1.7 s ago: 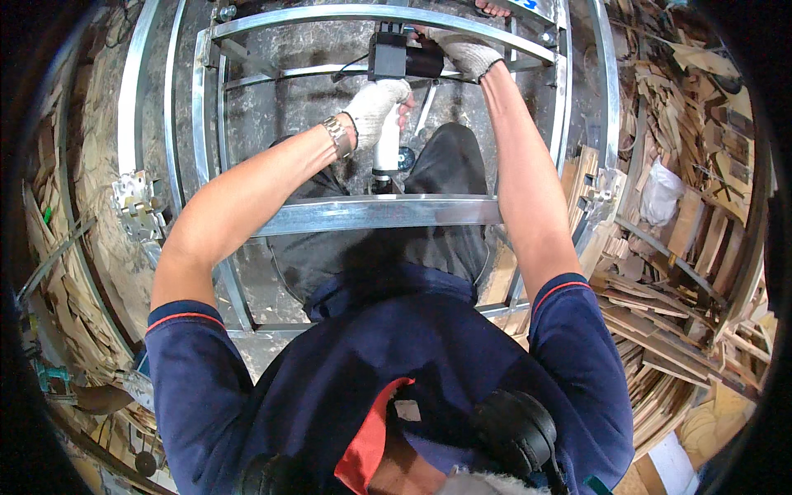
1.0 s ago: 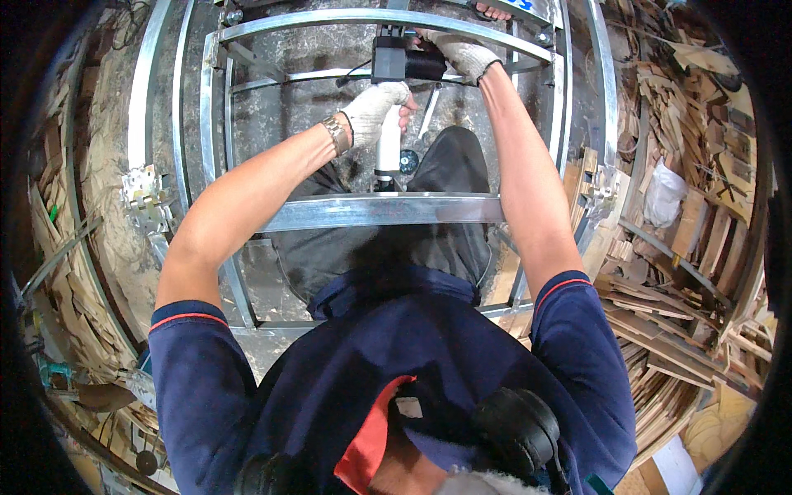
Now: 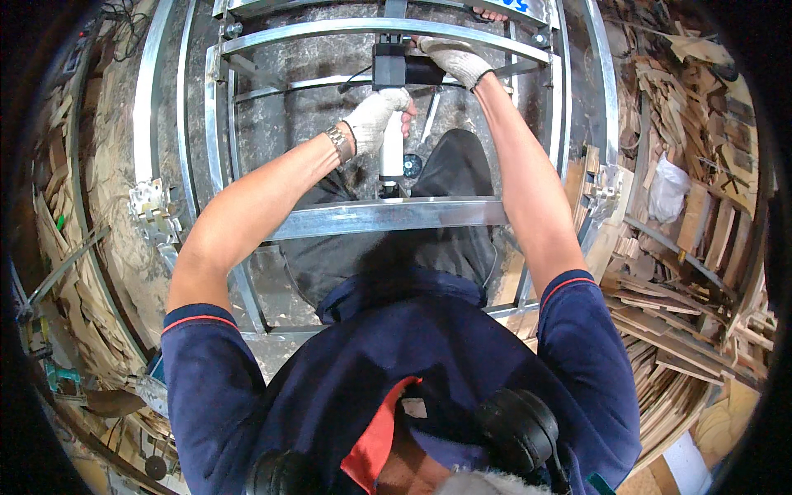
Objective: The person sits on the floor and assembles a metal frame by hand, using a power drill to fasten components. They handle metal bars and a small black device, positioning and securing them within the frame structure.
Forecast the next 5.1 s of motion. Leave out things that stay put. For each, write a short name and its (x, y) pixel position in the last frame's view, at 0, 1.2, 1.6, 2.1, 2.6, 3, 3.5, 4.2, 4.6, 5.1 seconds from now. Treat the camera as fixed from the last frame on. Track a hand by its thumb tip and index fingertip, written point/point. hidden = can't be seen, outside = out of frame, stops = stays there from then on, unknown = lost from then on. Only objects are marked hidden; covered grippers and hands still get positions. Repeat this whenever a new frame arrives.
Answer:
linear actuator with black motor and silver tube: (392, 109) (378, 108) (380, 106) (383, 110) (384, 109) (386, 94) (376, 158) stops
left hand: (411, 106)/(410, 111) (405, 107)/(402, 106) (406, 106)/(402, 108) (405, 106)/(405, 110) (405, 105)/(403, 109) (412, 115)/(399, 120) (383, 139)/(352, 144) (360, 128)/(338, 123) (443, 96)/(443, 83) (461, 128)/(462, 110)
right hand: (411, 40)/(412, 43) (406, 25)/(418, 30) (420, 31)/(429, 37) (406, 39)/(412, 44) (417, 40)/(426, 43) (454, 64)/(462, 68) (559, 331)/(545, 318) (478, 227)/(476, 231) (471, 225)/(471, 230) (460, 224)/(461, 228)

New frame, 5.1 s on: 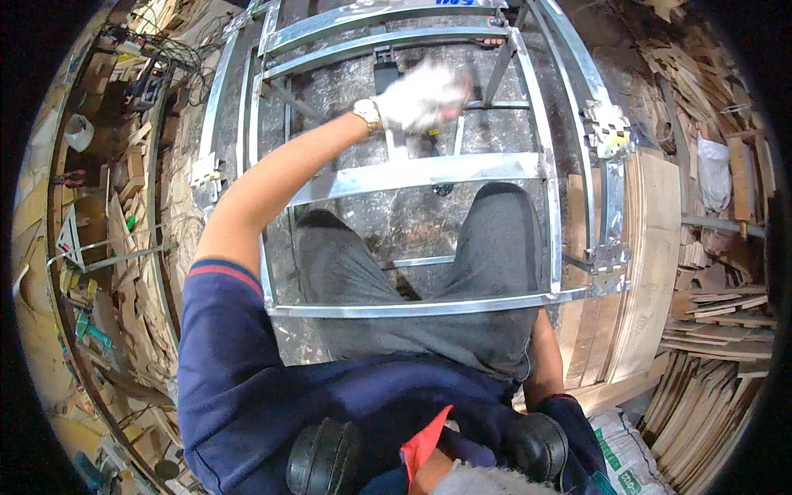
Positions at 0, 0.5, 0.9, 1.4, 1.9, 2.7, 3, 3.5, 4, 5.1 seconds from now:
long steel socket wrench: (459, 136) (459, 136) (459, 136) hidden hidden (466, 157) (469, 171) (451, 176) (421, 178) hidden
left hand: (457, 116)/(458, 104) (426, 93)/(422, 76) (379, 179)/(365, 156) (369, 178)/(346, 144) (339, 175)/(320, 147) (386, 230)/(371, 218) (382, 204)/(360, 168) (418, 180)/(405, 155) (415, 176)/(409, 154) (399, 204)/(398, 195)
right hand: (509, 252)/(513, 259) (497, 249)/(503, 254) (484, 239)/(493, 240) (462, 227)/(470, 224) (484, 231)/(486, 230) (459, 172)/(473, 164) (482, 185)/(483, 182) (456, 170)/(460, 164) (432, 171)/(431, 167) (519, 246)/(521, 248)

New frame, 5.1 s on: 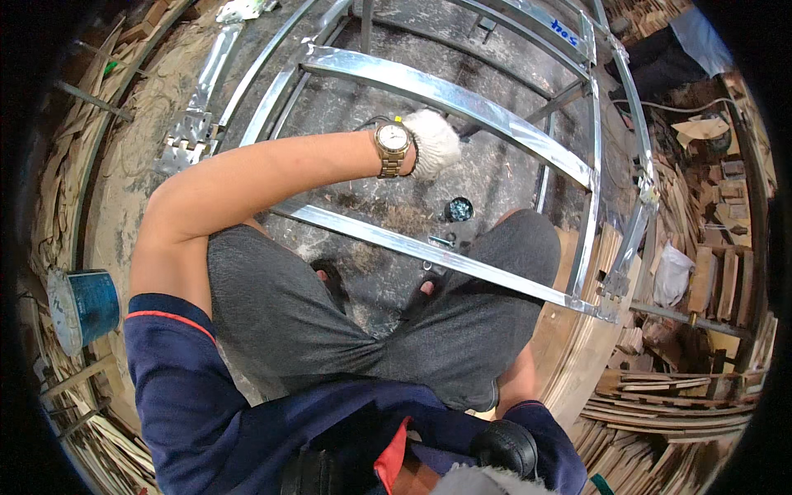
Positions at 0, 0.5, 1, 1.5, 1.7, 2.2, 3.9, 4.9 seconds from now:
silver combination wrench: (434, 267) (434, 267) (434, 267) (434, 267) (434, 267) hidden hidden (492, 270)
left hand: (426, 161)/(427, 153) (593, 151)/(562, 125) (602, 114)/(578, 89) (589, 97)/(565, 79) (596, 86)/(572, 80) (615, 86)/(599, 68) (568, 50)/(544, 52) (491, 87)/(474, 79)
right hand: (487, 273)/(487, 276) (545, 354)/(549, 363) (471, 109)/(474, 85) (458, 80)/(451, 80) (466, 76)/(457, 79) (469, 88)/(465, 86) (564, 119)/(562, 116) (464, 272)/(457, 280)

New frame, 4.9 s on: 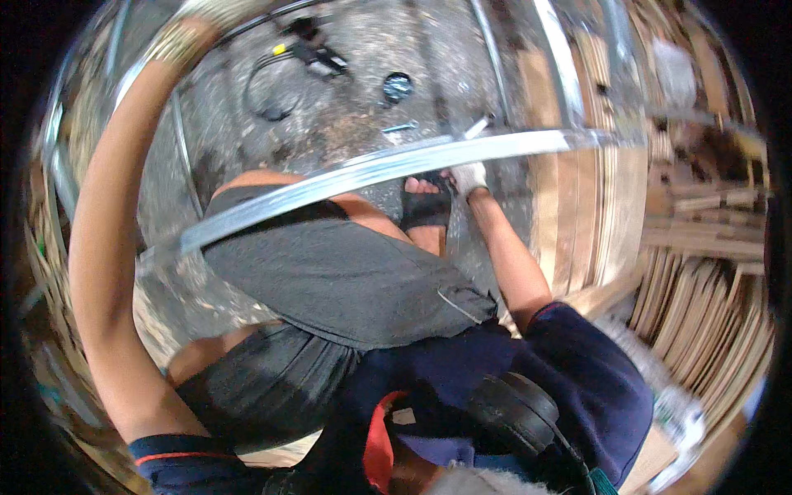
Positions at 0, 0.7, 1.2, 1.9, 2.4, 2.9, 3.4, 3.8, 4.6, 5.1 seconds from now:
long steel socket wrench: hidden hidden hidden (309, 14) (309, 14) (314, 18) (317, 28) (319, 26) (323, 34) (341, 69)
silver combination wrench: (475, 129) (417, 167) (421, 167) (454, 164) stops
left hand: outside outside outside (320, 57)/(315, 59) (311, 96)/(286, 87) (329, 84)/(314, 76) (328, 85)/(316, 88) (325, 88)/(316, 97) (336, 86)/(344, 100) (357, 79)/(346, 98)
right hand: (446, 145)/(445, 156) (497, 128)/(465, 118) (459, 188)/(459, 183) (330, 60)/(339, 58) (306, 56)/(313, 48) (310, 49)/(320, 44) (311, 53)/(318, 52) (311, 51)/(311, 49) (309, 49)/(318, 57) (427, 114)/(428, 124)

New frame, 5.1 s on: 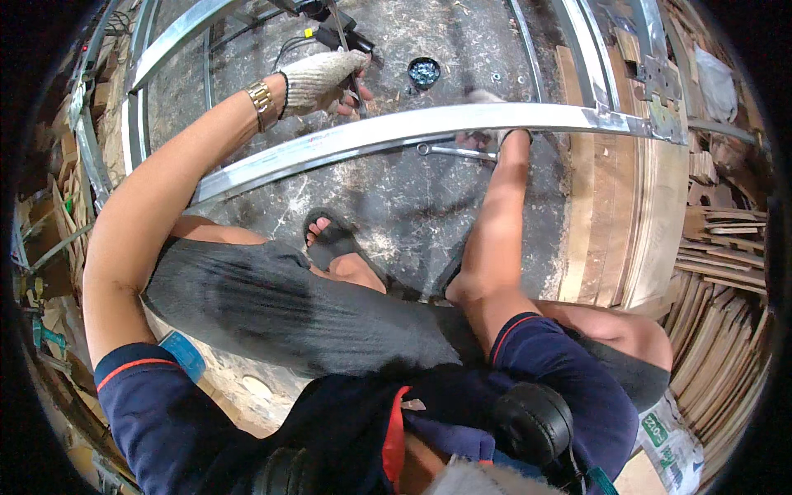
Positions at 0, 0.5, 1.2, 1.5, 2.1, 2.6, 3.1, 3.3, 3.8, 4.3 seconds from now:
long steel socket wrench: (344, 45) (342, 39) (336, 25) (335, 14) (340, 19) (338, 19) (327, 17) (322, 13) stops
silver combination wrench: (460, 152) (453, 150) (432, 62) (374, 10) (354, 18) (370, 5) (337, 38) (329, 35) (322, 30) (347, 79)
left hand: (375, 60)/(365, 79) (377, 62)/(378, 71) (375, 46)/(373, 65) (367, 51)/(367, 65) (362, 66)/(360, 78) (363, 63)/(362, 75) (375, 60)/(365, 80) (377, 61)/(369, 79) (375, 62)/(370, 80) (370, 86)/(365, 88)
right hand: (455, 103)/(457, 114) (469, 146)/(472, 167) (447, 63)/(441, 67) (375, 21)/(365, 20) (350, 35)/(343, 28) (370, 21)/(365, 17) (353, 41)/(349, 32) (356, 29)/(359, 15) (341, 26)/(355, 11) (339, 38)/(344, 36)

